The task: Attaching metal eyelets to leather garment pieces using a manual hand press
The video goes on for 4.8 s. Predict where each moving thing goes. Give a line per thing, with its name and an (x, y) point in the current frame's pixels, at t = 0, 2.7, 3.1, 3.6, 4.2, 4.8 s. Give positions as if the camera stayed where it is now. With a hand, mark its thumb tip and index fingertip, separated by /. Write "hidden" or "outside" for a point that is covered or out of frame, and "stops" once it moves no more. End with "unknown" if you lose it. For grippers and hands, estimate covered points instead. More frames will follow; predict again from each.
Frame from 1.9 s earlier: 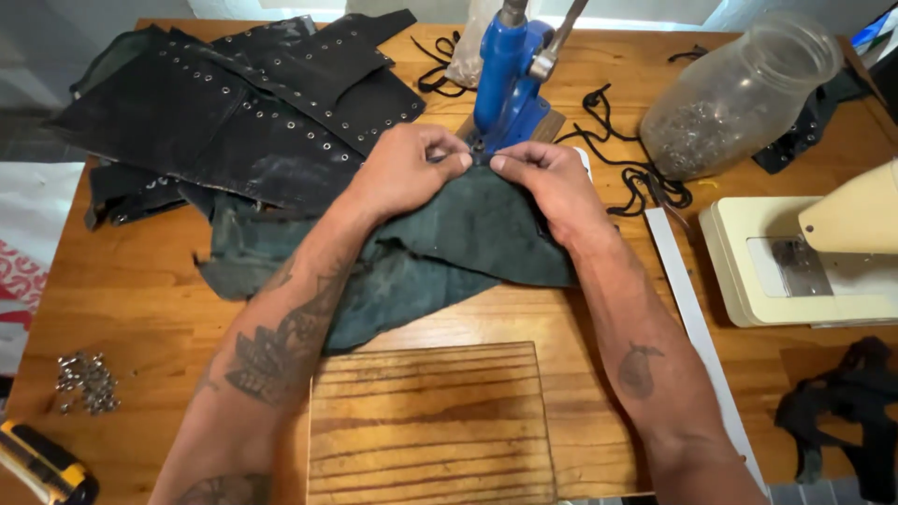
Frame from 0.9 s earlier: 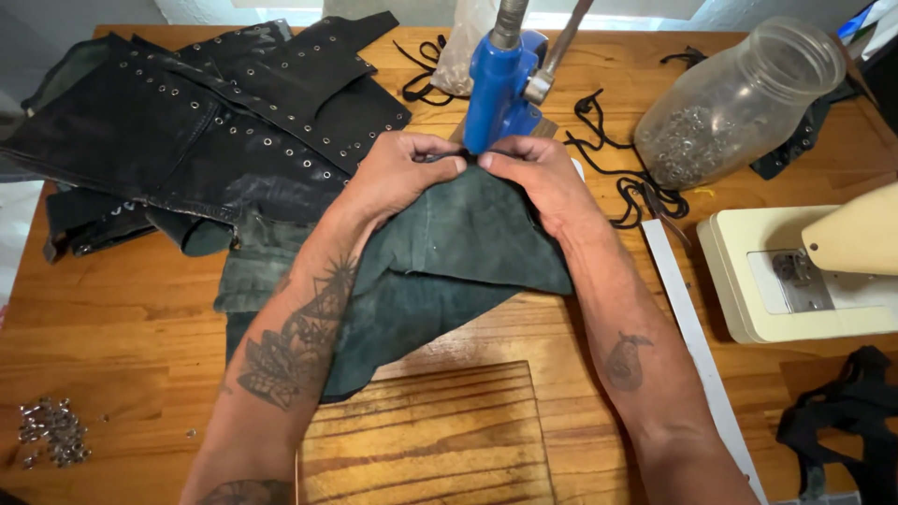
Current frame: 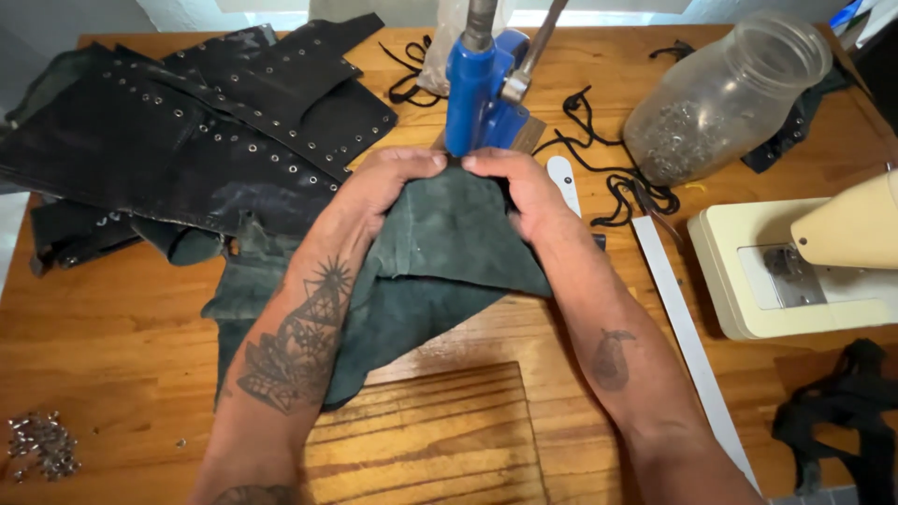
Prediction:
black leather piece with zipper and green suede backing: (410, 269) (412, 268) (406, 271) (410, 266) (412, 277) (401, 315)
metal lever of the blue hand press: (543, 36) hidden (348, 138) (401, 49) (540, 33) (524, 48)
left hand: (445, 162)/(446, 155) (461, 175)/(457, 153) (449, 171)/(440, 168) (457, 175)/(453, 153) (464, 183)/(451, 144) (444, 260)/(447, 236)

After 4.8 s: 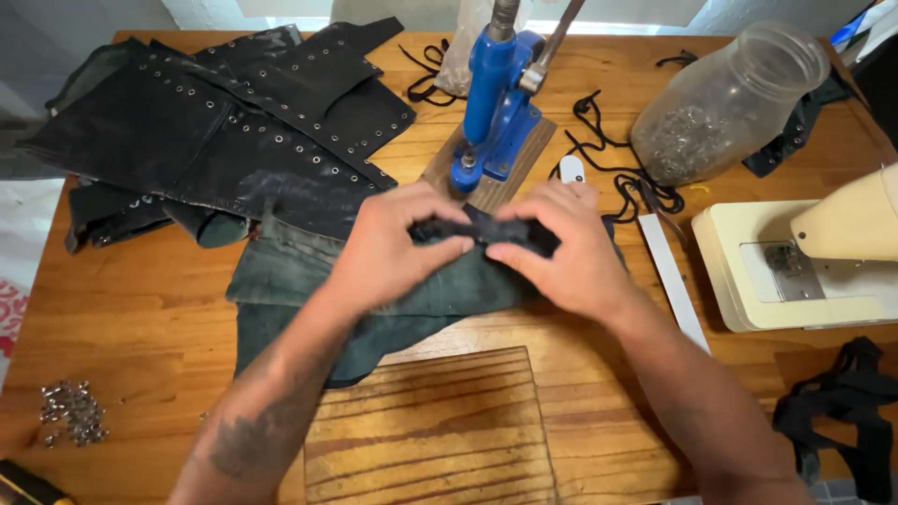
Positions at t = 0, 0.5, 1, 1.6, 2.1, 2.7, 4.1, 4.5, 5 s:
black leather piece with zipper and green suede backing: (428, 292) (463, 276) (423, 303) (422, 310) stops
left hand: (469, 242)/(473, 219) (448, 323)/(452, 315) (428, 395)/(436, 377) (48, 478)/(44, 475) (87, 442)/(94, 428) (453, 369)/(450, 364) (446, 366)/(449, 355) stops
right hand: (489, 249)/(497, 218) (527, 311)/(521, 312) (507, 349)/(490, 338) (510, 348)/(500, 340) (507, 359)/(494, 344) (489, 365)/(486, 357) (474, 379)/(482, 358) (474, 380)/(481, 358) (465, 377)/(463, 359)

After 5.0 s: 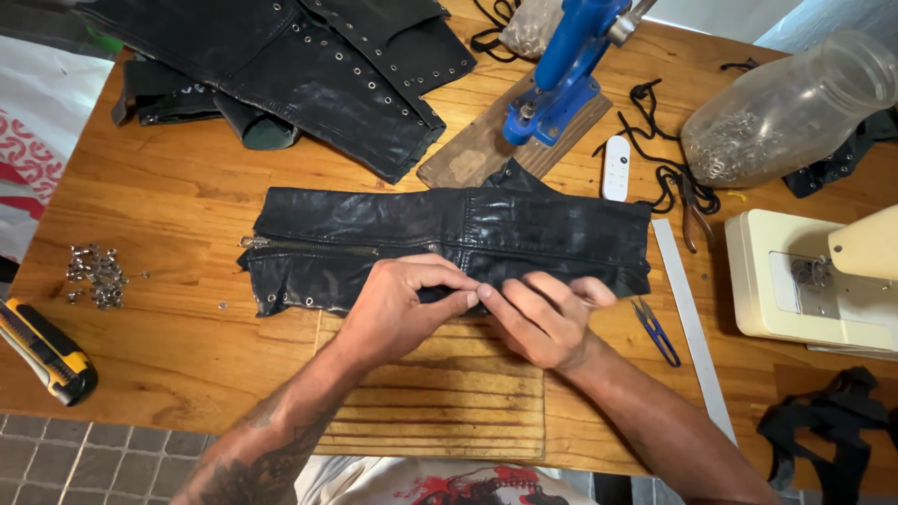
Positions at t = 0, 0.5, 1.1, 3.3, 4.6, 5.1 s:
black leather piece with zipper and green suede backing: (460, 243) (486, 252) (470, 208) (484, 198) (484, 197) (490, 212)
metal lever of the blue hand press: (640, 7) (640, 7) (640, 7) outside outside outside
left hand: (476, 298)/(482, 289) (503, 226)/(508, 218) (529, 108)/(526, 104) (531, 114)/(533, 97) (532, 118)/(529, 94) (527, 149)/(521, 126)
right hand: (489, 313)/(489, 296) (506, 229)/(510, 214) (534, 111)/(540, 100) outside outside (554, 160)/(546, 96)

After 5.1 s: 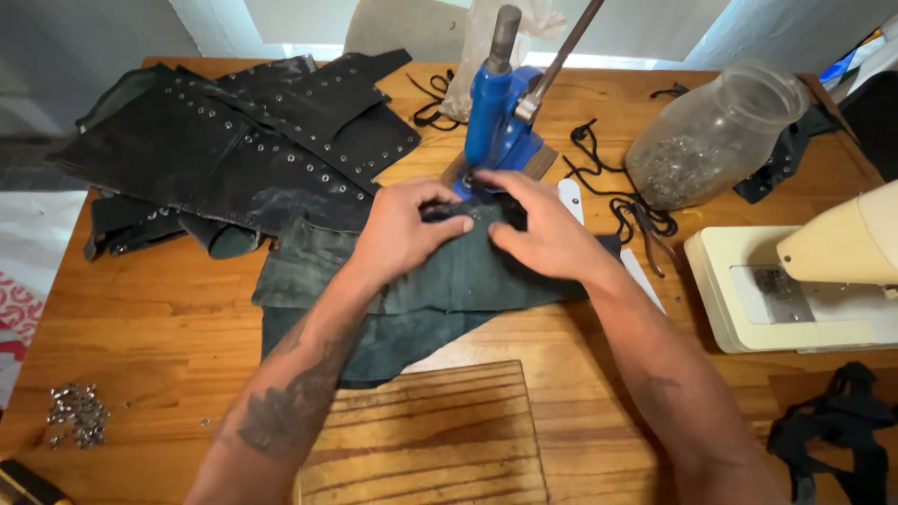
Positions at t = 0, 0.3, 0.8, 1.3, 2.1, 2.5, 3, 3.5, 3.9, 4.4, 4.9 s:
black leather piece with zipper and green suede backing: (446, 288) (465, 285) (434, 309) (428, 308) (427, 318) (436, 316) stops
left hand: (470, 222)/(460, 202) (453, 299)/(464, 287) (464, 362)/(471, 360) (458, 374)/(466, 363) (451, 400)/(437, 398) (133, 402)/(139, 398) (126, 397)/(129, 395) (375, 391)/(378, 389) (418, 397)/(414, 394) (425, 388)/(421, 382) (423, 393)/(420, 385)
right hand: (496, 229)/(476, 174) (490, 296)/(502, 309) (465, 186)/(459, 165) (496, 183)/(498, 182) (467, 393)/(469, 389) (450, 420)/(450, 412) (448, 425)/(450, 416) (461, 438)/(469, 427) (433, 439)/(458, 421) (424, 435)/(438, 414) (426, 432)/(426, 408)

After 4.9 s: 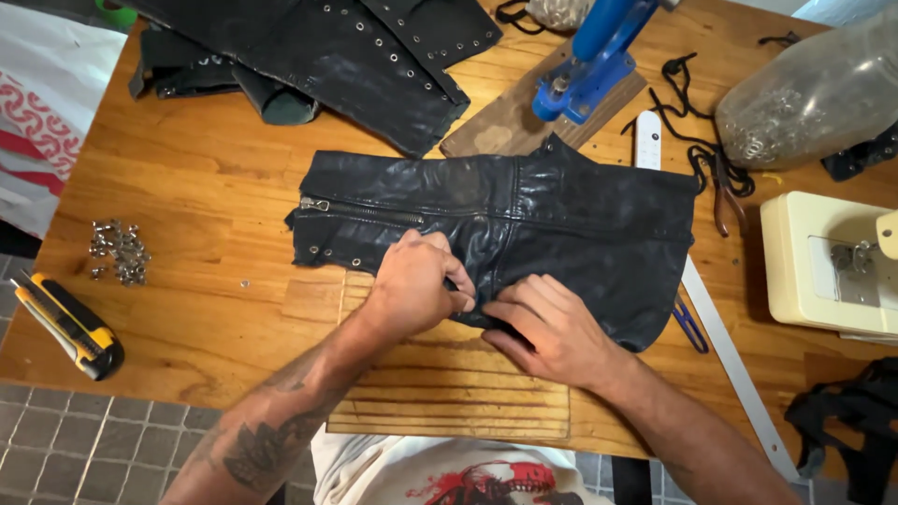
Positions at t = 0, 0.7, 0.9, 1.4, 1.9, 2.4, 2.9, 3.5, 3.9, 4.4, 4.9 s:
black leather piece with zipper and green suede backing: (508, 227) (510, 228) (508, 228) (510, 228) (514, 224) (530, 212) (532, 214) (519, 224) stops
left hand: (467, 303)/(465, 295) (471, 310)/(461, 308) (473, 305)/(459, 311) (469, 330)/(468, 303) (486, 267)/(482, 274) (489, 262)/(497, 253) (494, 267)/(509, 256) (494, 275)/(501, 268) stops
right hand: (482, 334)/(484, 311) (504, 338)/(513, 309) (500, 335)/(507, 312) (501, 309)/(503, 305) (505, 284)/(503, 270) (519, 264)/(511, 248) (513, 260)/(508, 245) (582, 83)/(584, 80) (576, 73)/(579, 77) (570, 76)/(582, 83) (574, 76)/(576, 78)

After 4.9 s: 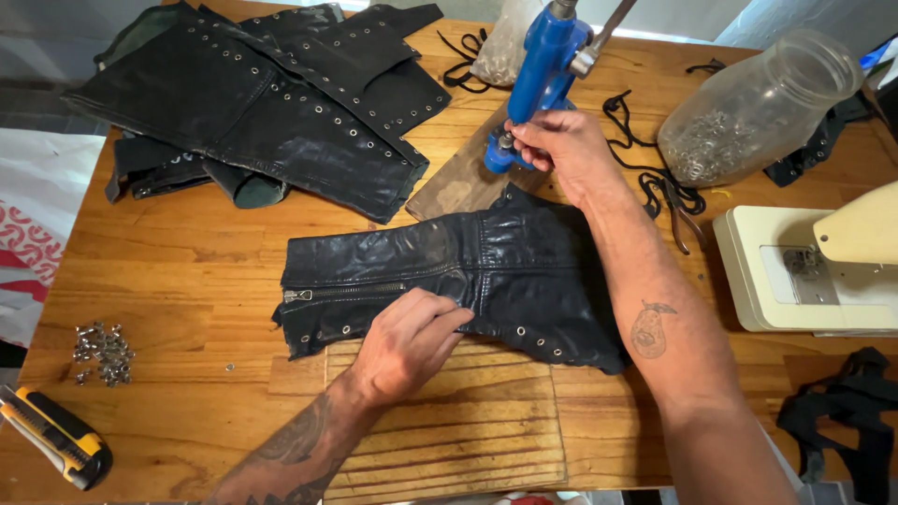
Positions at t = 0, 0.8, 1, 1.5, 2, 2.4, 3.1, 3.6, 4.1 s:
black leather piece with zipper and green suede backing: (474, 275) (469, 266) (483, 265) (486, 249) (485, 234) stops
left hand: (459, 323)/(467, 317) (464, 309)/(467, 294) (464, 275)/(468, 262) (500, 189)/(499, 183) (500, 143)/(502, 130) (501, 131)/(502, 126) (505, 138)/(500, 132) (500, 136)/(495, 136) (504, 139)/(506, 125)
right hand: (513, 132)/(516, 133) (477, 312)/(474, 251) (505, 277)/(494, 266) (517, 189)/(521, 190) (520, 147)/(522, 130) (518, 133)/(519, 121) (513, 139)/(511, 129) (512, 140)/(509, 131) (513, 149)/(516, 138)

